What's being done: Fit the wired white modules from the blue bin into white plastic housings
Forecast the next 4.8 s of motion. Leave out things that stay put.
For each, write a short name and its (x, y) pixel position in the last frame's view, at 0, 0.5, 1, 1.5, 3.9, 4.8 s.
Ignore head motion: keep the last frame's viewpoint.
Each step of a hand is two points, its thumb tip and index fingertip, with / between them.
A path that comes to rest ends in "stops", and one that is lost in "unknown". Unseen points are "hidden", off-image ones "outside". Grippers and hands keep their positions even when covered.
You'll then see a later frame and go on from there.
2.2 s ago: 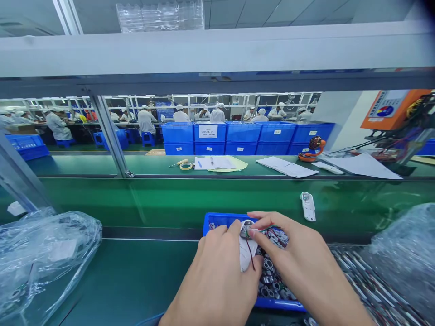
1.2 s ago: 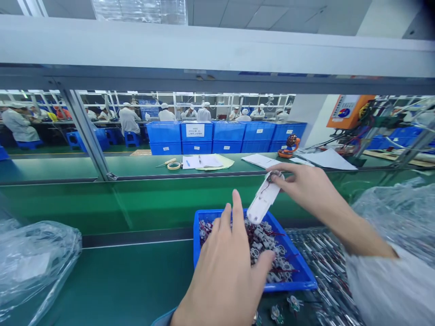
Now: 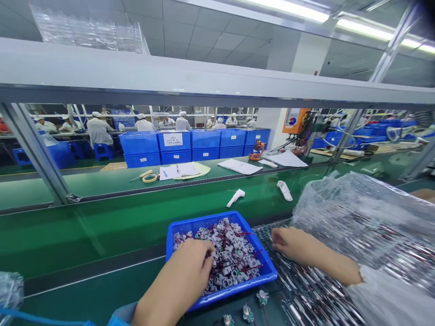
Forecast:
wired white module: hidden (213, 239) (209, 233) (184, 209) (211, 232) (203, 225)
left hand: (208, 255)/(218, 262) (215, 240)/(215, 247) (207, 234)/(199, 241) (185, 203)/(191, 200) (217, 244)/(219, 214) (207, 222)/(214, 216)

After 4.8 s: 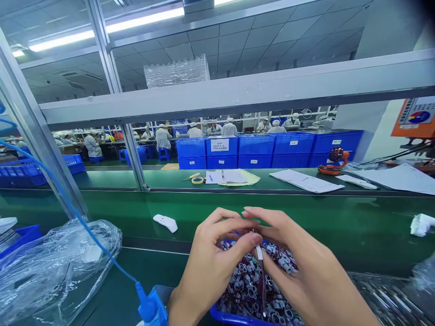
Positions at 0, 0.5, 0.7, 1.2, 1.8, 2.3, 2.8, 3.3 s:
white plastic housing: (165, 223) (165, 223) (188, 225) (248, 222) (191, 238) (202, 255) (223, 257) (219, 256)
wired white module: (254, 235) (269, 238) (281, 227) (271, 233) (244, 257) (243, 258) hidden hidden
thin silver metal piece: (259, 253) (278, 252) (293, 239) hidden hidden hidden hidden hidden
left hand: (260, 234)/(268, 230) (196, 217)/(196, 209) (190, 226)/(190, 220) (226, 240)/(222, 226) (227, 264)/(234, 256) (239, 281)/(241, 256) (243, 287)/(251, 251) (241, 289)/(240, 238)
right hand: (262, 242)/(244, 216) (272, 241)/(258, 242) (282, 231)/(273, 225) (276, 231)/(272, 238) (250, 255)/(250, 261) (243, 251)/(245, 263) (253, 258)/(254, 270) (250, 258)/(243, 263)

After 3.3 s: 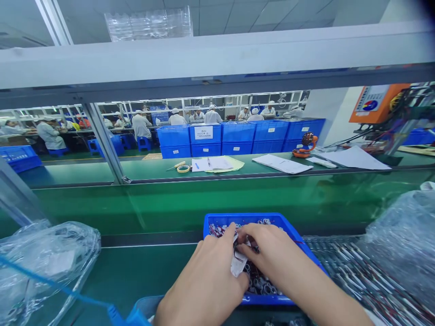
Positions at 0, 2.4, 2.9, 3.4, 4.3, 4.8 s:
white plastic housing: (238, 263) hidden (321, 202) stops
thin silver metal piece: hidden hidden hidden (358, 234) (310, 246) (289, 251)

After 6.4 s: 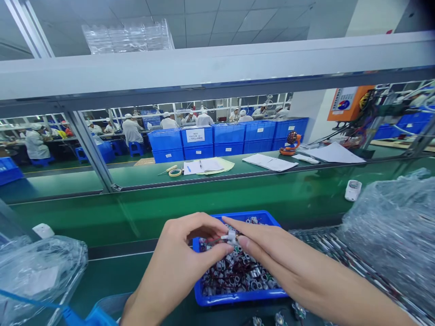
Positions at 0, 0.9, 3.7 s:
white plastic housing: (43, 231) (43, 231) (149, 203)
wired white module: (231, 236) (235, 234) (243, 231)
left hand: (231, 243)/(230, 238) (229, 236)/(245, 229) (154, 211)/(151, 206)
right hand: (237, 247)/(220, 222) (232, 237)/(217, 215) (247, 225)/(248, 230)

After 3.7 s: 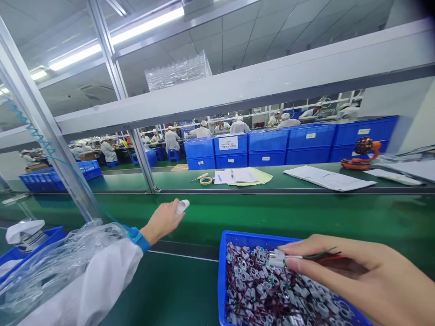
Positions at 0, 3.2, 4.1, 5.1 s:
white plastic housing: (181, 207) (391, 230) stops
thin silver metal piece: hidden hidden (411, 221) (283, 272)
right hand: (282, 254)/(284, 260) (424, 305)/(434, 308) outside (258, 257)/(260, 285)

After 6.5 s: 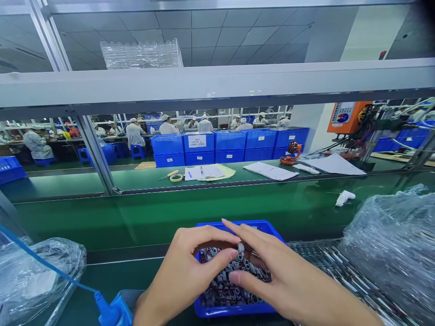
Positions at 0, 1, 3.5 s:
wired white module: (241, 249) (226, 242) hidden
left hand: (237, 249)/(246, 243) (223, 239)/(224, 232) (150, 253)/(207, 220)
right hand: (229, 276)/(223, 224) (235, 259)/(224, 237) (234, 293)/(213, 243)

